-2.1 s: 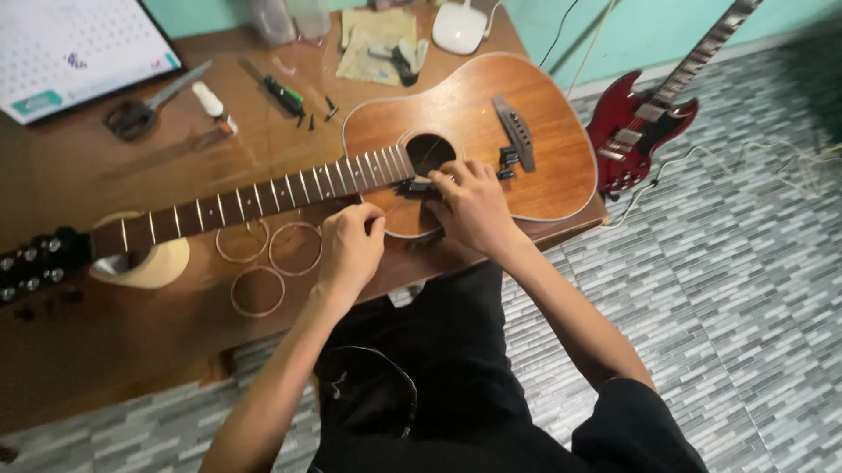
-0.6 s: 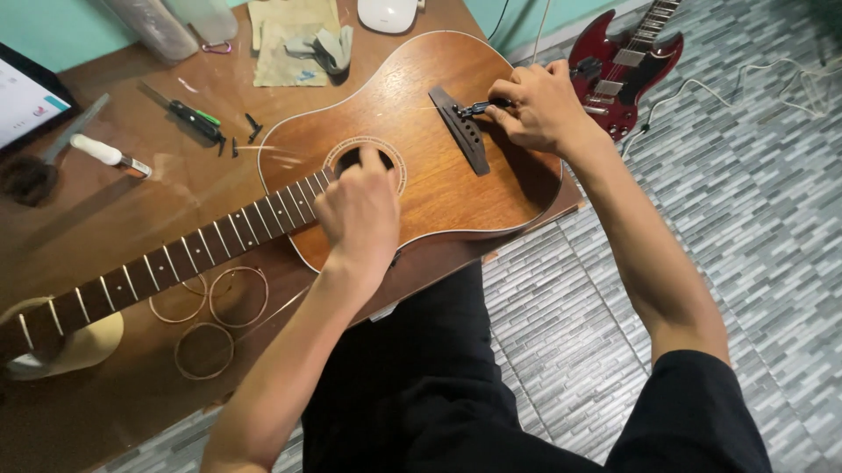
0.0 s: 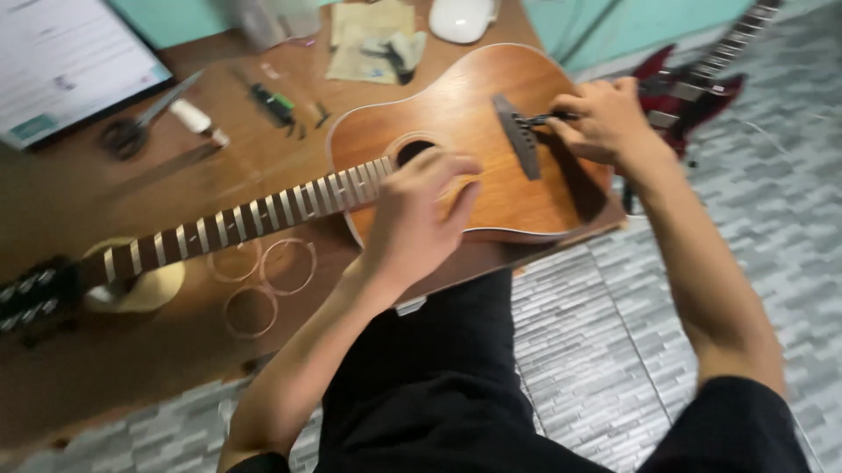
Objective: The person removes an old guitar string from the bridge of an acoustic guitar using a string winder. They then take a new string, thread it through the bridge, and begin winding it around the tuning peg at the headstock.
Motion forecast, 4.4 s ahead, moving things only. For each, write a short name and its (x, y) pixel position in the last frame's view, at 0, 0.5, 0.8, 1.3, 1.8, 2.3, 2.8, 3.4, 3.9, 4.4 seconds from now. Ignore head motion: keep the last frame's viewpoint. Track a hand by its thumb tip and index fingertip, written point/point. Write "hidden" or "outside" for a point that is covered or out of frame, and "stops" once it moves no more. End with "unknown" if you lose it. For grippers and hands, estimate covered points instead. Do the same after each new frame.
black string winder: (584, 116) (590, 110) (585, 105) (588, 113) (585, 110) (569, 158) (524, 172) (493, 111) (543, 99) (484, 67)
thin loose guitar string: (329, 261) (322, 253) (278, 145) (306, 197) (304, 199) (300, 210) (295, 223) (361, 340) (384, 336) (408, 332)
left hand: (473, 180)/(479, 175) (512, 128)/(515, 125) (517, 119)/(515, 123) (515, 119)/(511, 126) (514, 119)/(508, 127) (506, 131)/(517, 119) (516, 147)/(502, 138) (497, 141)/(488, 139) (516, 130)/(525, 105) (491, 90)/(470, 96)
right hand: (550, 123)/(555, 117) (547, 126)/(551, 109) (556, 119)/(550, 112) (548, 122)/(549, 121) (548, 121)/(544, 118) (538, 132)/(550, 142) (514, 132)/(521, 115) (505, 89)/(536, 83) (565, 74)/(544, 83) (503, 129)/(516, 94)

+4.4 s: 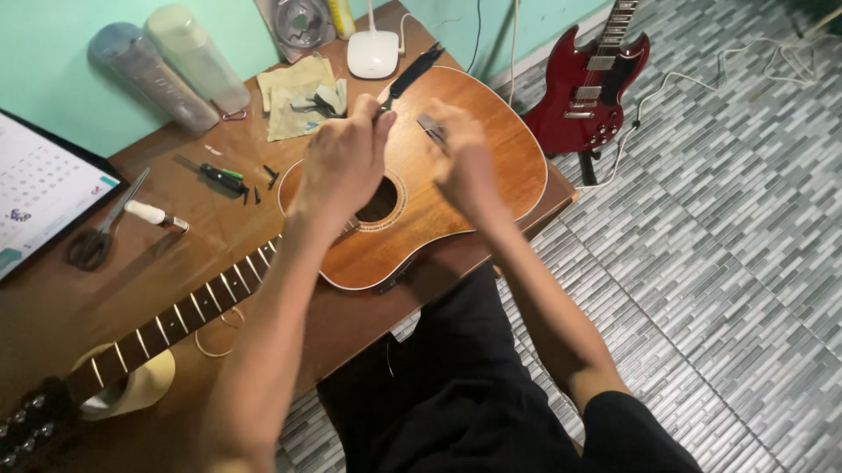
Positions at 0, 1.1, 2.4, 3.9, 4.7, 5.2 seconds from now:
black string winder: (387, 100) (406, 138) (412, 148) (429, 137) (414, 150) (409, 150)
thin loose guitar string: (389, 355) hidden (374, 354) (373, 356) stops
left hand: (399, 118)/(385, 127) (409, 145)/(402, 149) (402, 165)/(409, 173) (407, 146)/(415, 160) (418, 156)/(406, 167) (413, 156)/(405, 165)
right hand: (427, 146)/(428, 113) (412, 197)/(406, 190) (405, 214)/(396, 198) (405, 216)/(401, 217) (403, 213)/(399, 208) (473, 125)/(460, 107)

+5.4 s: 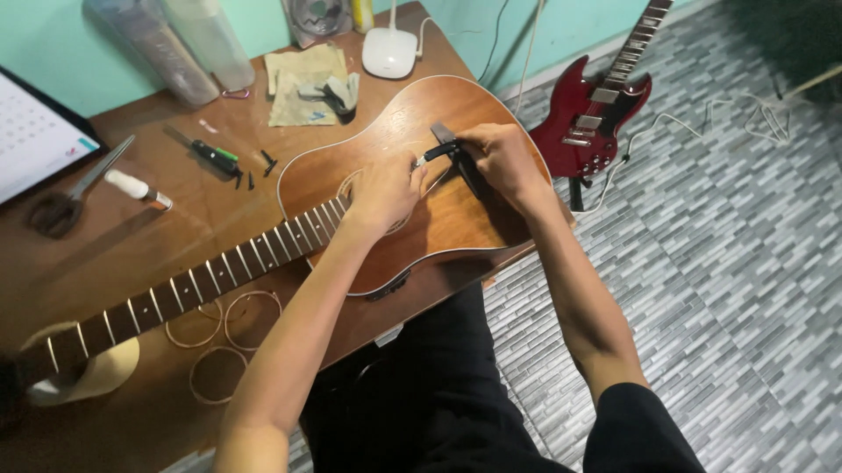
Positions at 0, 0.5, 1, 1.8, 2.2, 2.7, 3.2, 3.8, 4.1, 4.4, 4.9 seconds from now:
black string winder: (417, 162) (401, 162) (244, 157) (326, 112) (521, 94) (486, 157) (474, 126) (478, 119) (478, 136) (472, 136) (478, 139)
black bridge pin: (457, 142) (469, 116) (391, 130) (285, 149) stops
left hand: (423, 168)/(415, 171) (407, 170)/(403, 171) (249, 170)/(262, 169) (346, 162)/(330, 125) (431, 191)/(431, 198) (422, 153)/(411, 189) (413, 139)/(409, 168) (406, 155)/(414, 182) (406, 161)/(413, 188) (405, 166)/(412, 191) (385, 171)/(392, 193)
right hand: (463, 148)/(451, 143) (473, 108)/(471, 104) (287, 122)/(276, 123) (313, 126)/(309, 125) (503, 76)/(499, 101) (481, 154)/(483, 147) (455, 132)/(465, 136) (464, 125)/(479, 125) (472, 141)/(477, 143) (464, 145)/(468, 141) (474, 147)/(476, 142)

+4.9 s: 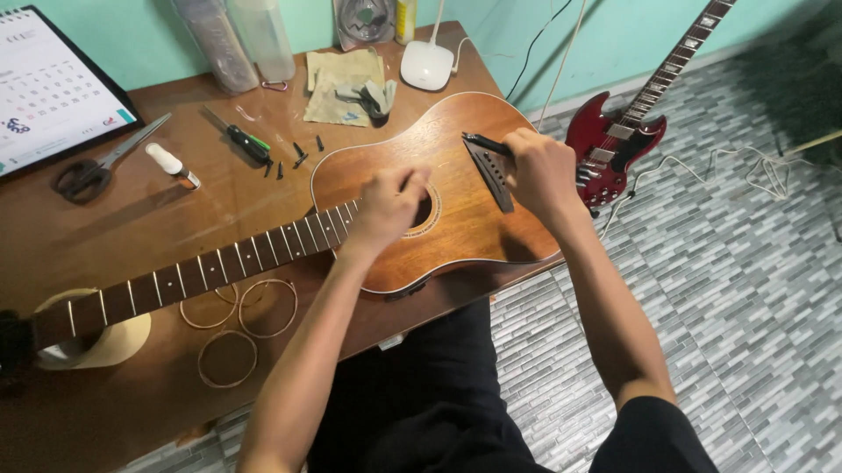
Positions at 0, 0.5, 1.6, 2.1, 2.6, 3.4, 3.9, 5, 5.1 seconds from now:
black string winder: (513, 154) (507, 143) (530, 187) (526, 191) (523, 195) (529, 184) (516, 165) (516, 163) (523, 177)
thin loose guitar string: hidden hidden hidden (458, 266) (462, 269) (464, 264) (465, 260) (462, 235) (474, 225)
left hand: (427, 173)/(429, 196) (428, 182)/(424, 208) (468, 178)/(461, 176) (474, 148)/(478, 151) (478, 154)/(477, 148) (482, 153)/(477, 143) (489, 155)/(479, 144) (507, 146)/(493, 144) (517, 136)/(500, 142)
right hand: (507, 162)/(510, 157) (498, 148)/(502, 150) (507, 175)/(507, 162) (502, 173)/(508, 179) (497, 177)/(502, 160) (526, 182)/(526, 184) (512, 159)/(521, 155) (511, 155)/(523, 152) (526, 151)/(536, 151)

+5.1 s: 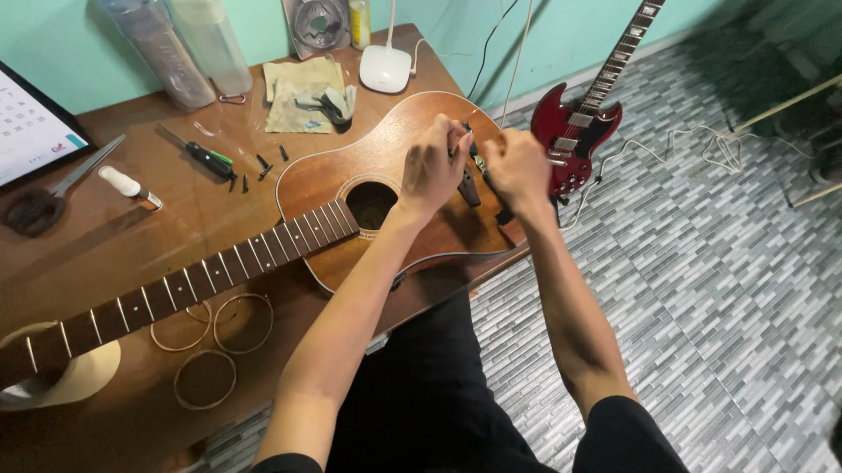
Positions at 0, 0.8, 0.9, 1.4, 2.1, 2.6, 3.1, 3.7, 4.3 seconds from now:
black string winder: (484, 172) (475, 215) stops
thin loose guitar string: (439, 223) (417, 363) (415, 379) outside (389, 469) (403, 472) (401, 449) (402, 445) (394, 457)
left hand: (471, 132)/(455, 140) outside outside outside outside outside (380, 462)/(374, 470) (388, 459)/(386, 472) (378, 471)/(373, 472)

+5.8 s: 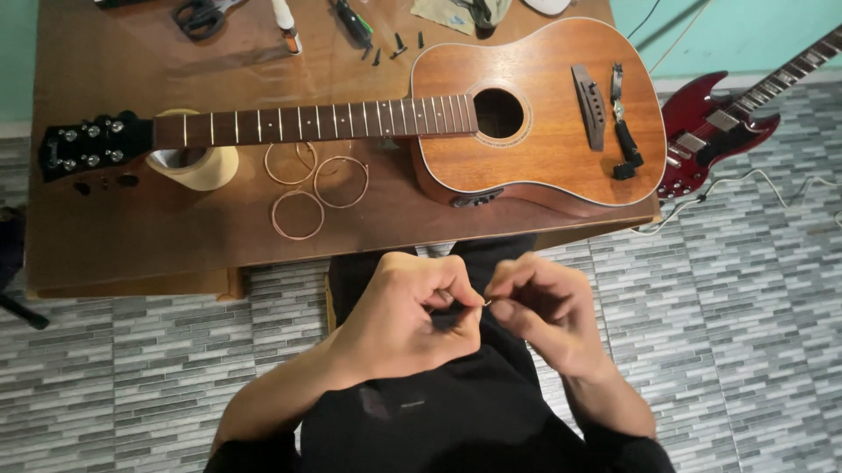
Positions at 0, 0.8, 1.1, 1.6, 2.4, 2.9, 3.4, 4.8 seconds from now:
thin loose guitar string: (485, 302) (492, 314) (493, 316) (500, 319) (496, 331) (495, 313) (489, 314) (489, 245)
left hand: (475, 311)/(475, 308) (481, 318)/(482, 316) (484, 323)/(471, 324) (493, 321)/(488, 322) (487, 337)/(479, 340) (485, 317)/(475, 324) (483, 323)/(474, 324) (472, 237)/(481, 236)
right hand: (493, 304)/(488, 300) (499, 316)/(502, 312) (508, 315)/(505, 325) (503, 321)/(508, 320) (504, 335)/(507, 335) (513, 319)/(506, 310) (517, 314)/(497, 315) (500, 246)/(498, 237)

